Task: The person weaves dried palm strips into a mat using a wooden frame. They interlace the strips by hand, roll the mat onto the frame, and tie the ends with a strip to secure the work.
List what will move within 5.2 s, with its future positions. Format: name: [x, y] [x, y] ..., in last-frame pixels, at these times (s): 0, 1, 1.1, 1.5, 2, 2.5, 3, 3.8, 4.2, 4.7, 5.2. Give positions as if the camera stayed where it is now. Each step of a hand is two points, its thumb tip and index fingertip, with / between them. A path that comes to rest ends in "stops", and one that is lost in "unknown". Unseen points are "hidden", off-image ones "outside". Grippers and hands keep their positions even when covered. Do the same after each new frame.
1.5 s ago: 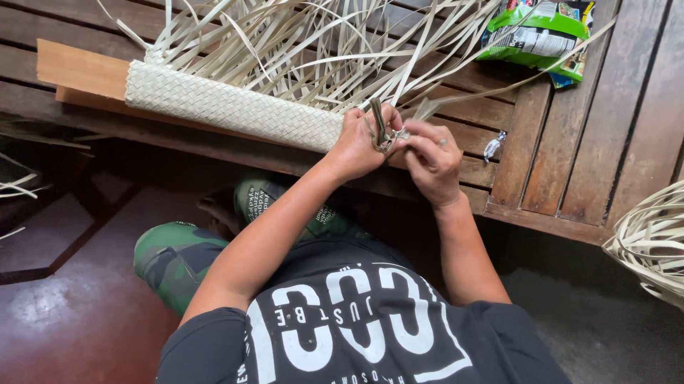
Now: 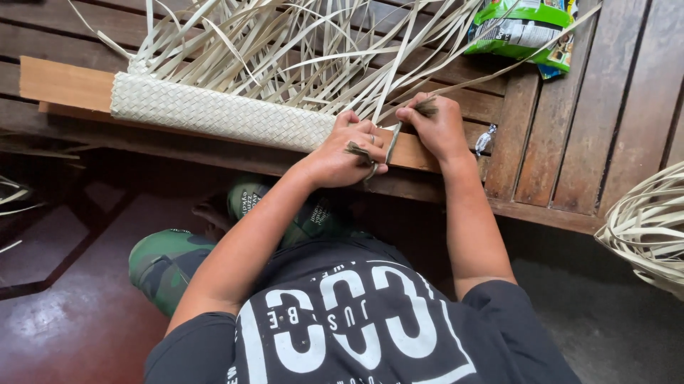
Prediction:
olive-brown tying strip: [391, 144] [395, 151] [397, 149] [387, 174] [387, 174] [395, 165] [392, 178] [411, 115] [405, 118] stops
left hand: [386, 172]/[375, 170] [386, 126]/[399, 121] [402, 129]/[399, 127] [406, 125]/[396, 127] [404, 117]/[395, 117] [407, 121]/[402, 119] [408, 142]/[396, 135] [400, 141]/[397, 142] [399, 126]/[391, 138] [396, 133]/[389, 145] [395, 129]/[388, 144]
right hand: [396, 111]/[403, 112] [371, 169]/[379, 160] [373, 164]/[382, 164] [388, 167]/[384, 166] [387, 168]/[383, 171] [398, 166]/[397, 170] [396, 173]/[395, 175] [412, 106]/[413, 108] [395, 139]/[397, 134] [401, 141]/[406, 125] [467, 117]/[465, 110]

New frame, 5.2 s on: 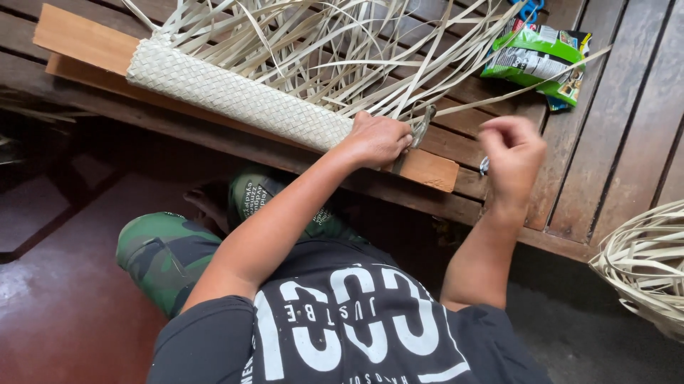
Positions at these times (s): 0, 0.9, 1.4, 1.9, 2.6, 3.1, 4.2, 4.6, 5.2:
woven palm mat on wooden slat frame: [242, 96] [240, 95] [242, 94] [242, 95] [242, 95] [247, 98] [275, 115] [283, 113] [306, 133]
olive-brown tying strip: [419, 128] [416, 124] [423, 128] [413, 141] [414, 146] [408, 153] [391, 136] stops
left hand: [410, 135]/[400, 149] [410, 137]/[402, 147] [414, 130]/[408, 146] [404, 147]/[410, 134] [407, 145]/[409, 147] [408, 124]/[403, 122] [40, 46]/[33, 48] [77, 50]/[61, 83] [109, 120]/[119, 121]
right hand: [482, 133]/[481, 125] [483, 92]/[513, 85] [411, 149]/[413, 141] [415, 148]/[416, 149] [413, 153]/[417, 156] [412, 172]/[414, 177] [346, 162]/[348, 145] [352, 158]/[354, 141] [349, 139]/[362, 118]

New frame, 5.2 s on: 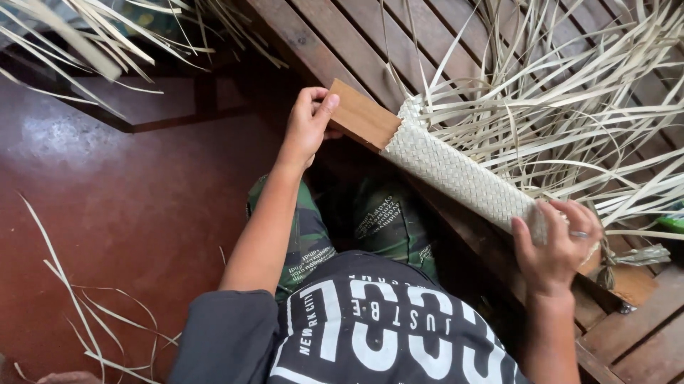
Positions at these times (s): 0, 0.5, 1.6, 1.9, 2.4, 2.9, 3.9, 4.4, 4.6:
woven palm mat on wooden slat frame: [470, 185] [503, 198] [487, 204] [495, 213] [489, 214] [485, 202] [490, 202] [496, 203] [489, 199]
left hand: [334, 97]/[331, 98] [330, 93]/[329, 88] [322, 104]/[322, 89] [319, 113]/[318, 92] [320, 113]/[318, 86] [327, 105]/[331, 81] [333, 105]/[338, 82] [436, 164]/[440, 124] [469, 215]/[496, 170]
right hand: [516, 215]/[540, 204] [400, 16]/[421, 15] [403, 145]/[400, 144] [405, 144]/[396, 142] [410, 176]/[416, 154] [444, 192]/[464, 167] [452, 197]/[484, 168] [450, 203]/[483, 167] [462, 209]/[500, 174]

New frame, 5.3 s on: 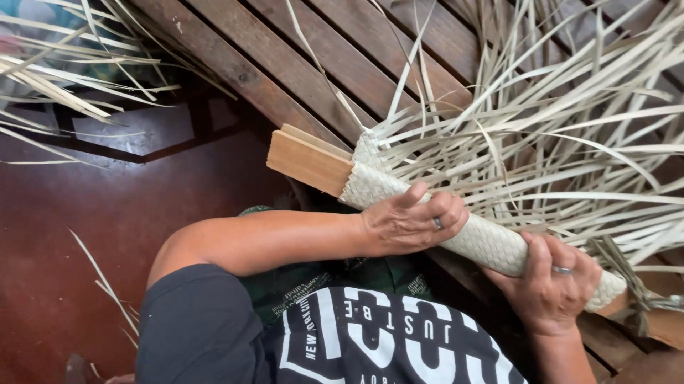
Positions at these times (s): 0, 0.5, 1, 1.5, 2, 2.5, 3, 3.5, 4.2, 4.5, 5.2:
woven palm mat on wooden slat frame: [481, 237] [470, 234] [467, 231] [475, 231] [478, 235] [483, 244] [477, 241] [481, 244] [544, 221] [596, 218] [474, 239]
black tying strip: hidden hidden hidden hidden outside outside outside outside outside outside [308, 107]
left hand: [441, 220]/[459, 207] [388, 194]/[399, 183] [395, 229]/[377, 167] [394, 220]/[380, 166] [388, 218]/[381, 167] [387, 215]/[381, 165] [289, 139]/[283, 127] [276, 143]/[288, 143] outside outside [288, 188]/[297, 191]
right hand: [480, 265]/[528, 239] [477, 261]/[536, 239] [479, 259]/[540, 239] [480, 259]/[536, 230] [458, 249]/[501, 221] [391, 217]/[401, 187] [390, 216]/[395, 185] [325, 193]/[323, 159] [373, 78]/[410, 22] [403, 36]/outside [319, 180]/[319, 144]

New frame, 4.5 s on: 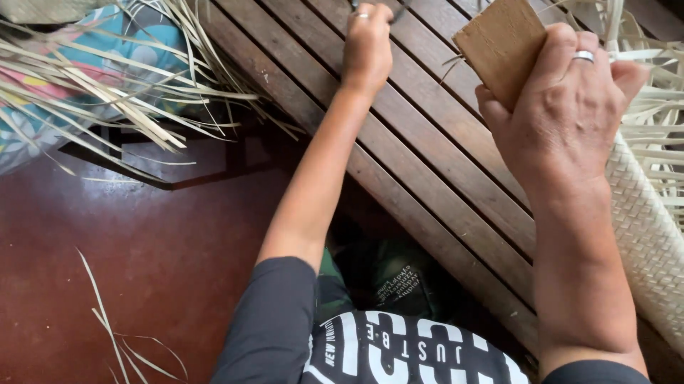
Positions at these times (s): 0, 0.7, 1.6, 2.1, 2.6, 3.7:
woven palm mat on wooden slat frame: [647, 235] [519, 266] [515, 265] [527, 270] stops
black tying strip: [393, 15] [375, 145] [359, 143] [367, 132] [370, 131] [352, 148]
left hand: [370, 35]/[384, 27] [346, 213]/[355, 215] [365, 205]/[364, 197] [374, 190]/[378, 180] [356, 182]/[340, 166] [345, 179]/[337, 172]
right hand: [477, 95]/[541, 47] [371, 208]/[378, 176] [372, 210]/[380, 169] [375, 193]/[370, 181] [377, 185]/[379, 184] [387, 151]/[359, 112]

